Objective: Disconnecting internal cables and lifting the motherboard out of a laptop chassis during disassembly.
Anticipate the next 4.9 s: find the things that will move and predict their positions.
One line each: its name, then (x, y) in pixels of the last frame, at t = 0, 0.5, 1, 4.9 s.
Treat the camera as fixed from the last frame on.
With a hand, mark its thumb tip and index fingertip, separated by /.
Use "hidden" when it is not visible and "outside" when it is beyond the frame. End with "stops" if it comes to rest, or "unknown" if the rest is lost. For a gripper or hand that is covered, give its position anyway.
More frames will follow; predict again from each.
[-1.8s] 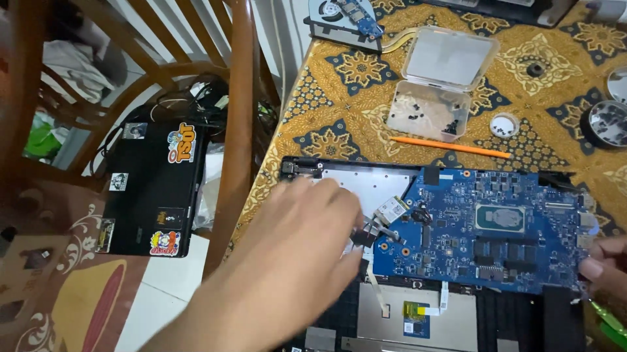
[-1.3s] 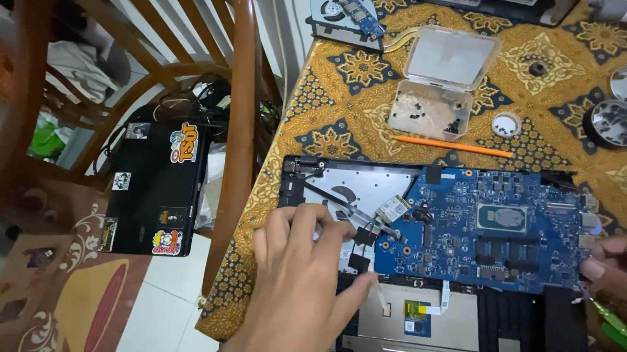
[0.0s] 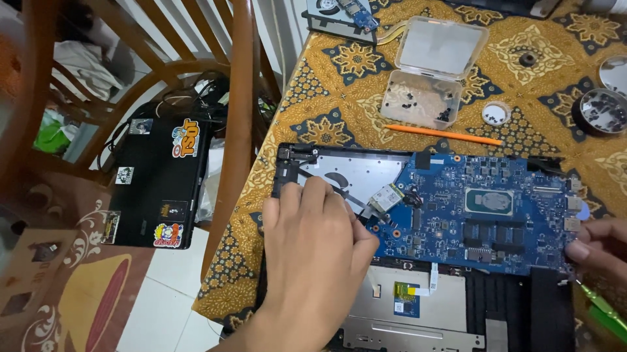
small Wi-Fi card with antenna wires: (386, 198) (375, 224) (378, 218) (389, 189)
black display cable: (348, 198) (335, 194) (336, 196) (358, 189)
left hand: (351, 226)/(338, 222) (352, 241)/(345, 240) (346, 240)/(343, 236) (330, 233)/(332, 245)

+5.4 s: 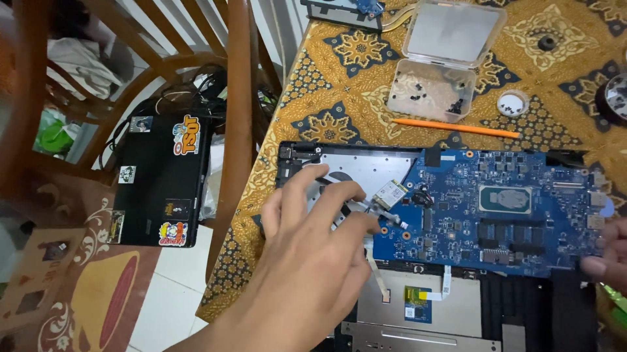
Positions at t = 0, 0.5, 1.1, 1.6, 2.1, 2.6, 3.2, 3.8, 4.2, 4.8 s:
blue laptop motherboard: (491, 212) (494, 212) (500, 214) (507, 214) (494, 213) (485, 212) (479, 210) stops
black display cable: (361, 203) (363, 198) (362, 200) (360, 202) (362, 204) (372, 212) (349, 195) (343, 192) (344, 192) (339, 189)
left hand: (355, 253)/(373, 230) (352, 248)/(381, 219) (327, 225)/(380, 236) (361, 252)/(359, 252) (373, 247)/(356, 257) (370, 249)/(359, 249) (326, 252)/(337, 231) (321, 224)/(310, 232) (317, 219)/(309, 232) (314, 192)/(319, 217)
right hand: (579, 263)/(600, 246) (573, 260)/(600, 247) (579, 263)/(600, 234) (586, 268)/(606, 258) (592, 268)/(608, 240) (577, 262)/(587, 237) (605, 250)/(618, 227) (352, 256)/(358, 254) (371, 254)/(366, 268) (363, 258)/(368, 291)

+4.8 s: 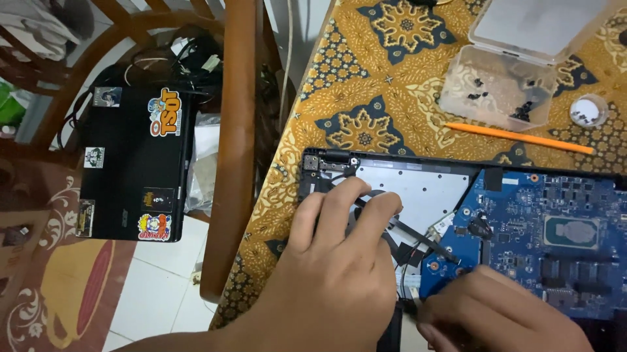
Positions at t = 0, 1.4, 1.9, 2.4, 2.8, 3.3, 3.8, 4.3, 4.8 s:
black display cable: (404, 228) (398, 225) (398, 225) (399, 227) (406, 230) (413, 235) (422, 241) stops
left hand: (373, 233)/(373, 262) (377, 278)/(363, 276) (375, 282)/(363, 275) (379, 282)/(373, 265) (383, 290)/(374, 276) (389, 289)/(377, 276) (396, 285)/(381, 271) (396, 285)/(382, 270) (402, 286)/(382, 264)
right hand: (418, 304)/(425, 345) (416, 284)/(414, 275) (416, 280)/(416, 277) (414, 282)/(418, 280) (414, 284)/(423, 284) stops

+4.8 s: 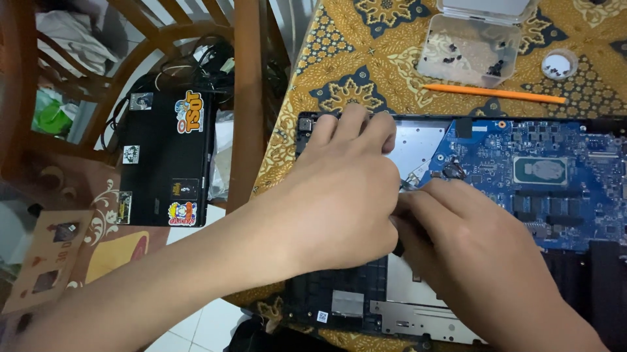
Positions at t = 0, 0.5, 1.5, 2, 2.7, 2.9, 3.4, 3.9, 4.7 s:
blue laptop motherboard: (525, 184) (525, 184) (517, 183) (521, 180) (524, 183) (524, 183) (529, 181) (540, 182) (549, 187)
black display cable: (398, 180) (398, 180) (399, 179) (397, 175) (380, 162) (403, 157) hidden hidden (413, 153)
left hand: (379, 216)/(366, 204) (363, 209)/(356, 209) (402, 193)/(385, 192) (382, 185)/(409, 167) (363, 157)/(385, 148) (400, 154)/(427, 135) (409, 152)/(451, 121) (424, 125)/(464, 121) (461, 168)/(470, 135)
right hand: (397, 220)/(399, 219) (426, 237)/(425, 213) (510, 264)/(513, 100) (517, 252)/(514, 98) outside outside (610, 187)/outside outside outside

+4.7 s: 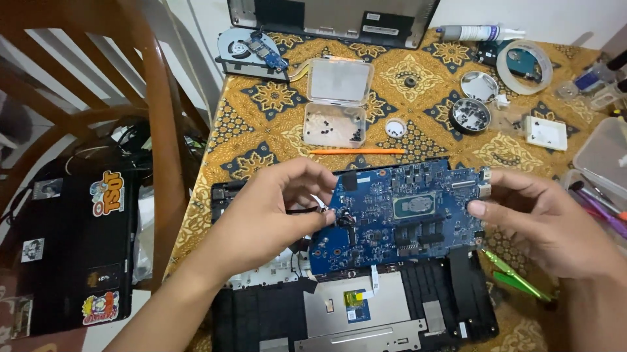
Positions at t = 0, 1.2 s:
right hand: (473, 209)/(486, 214) (475, 237)/(487, 231)

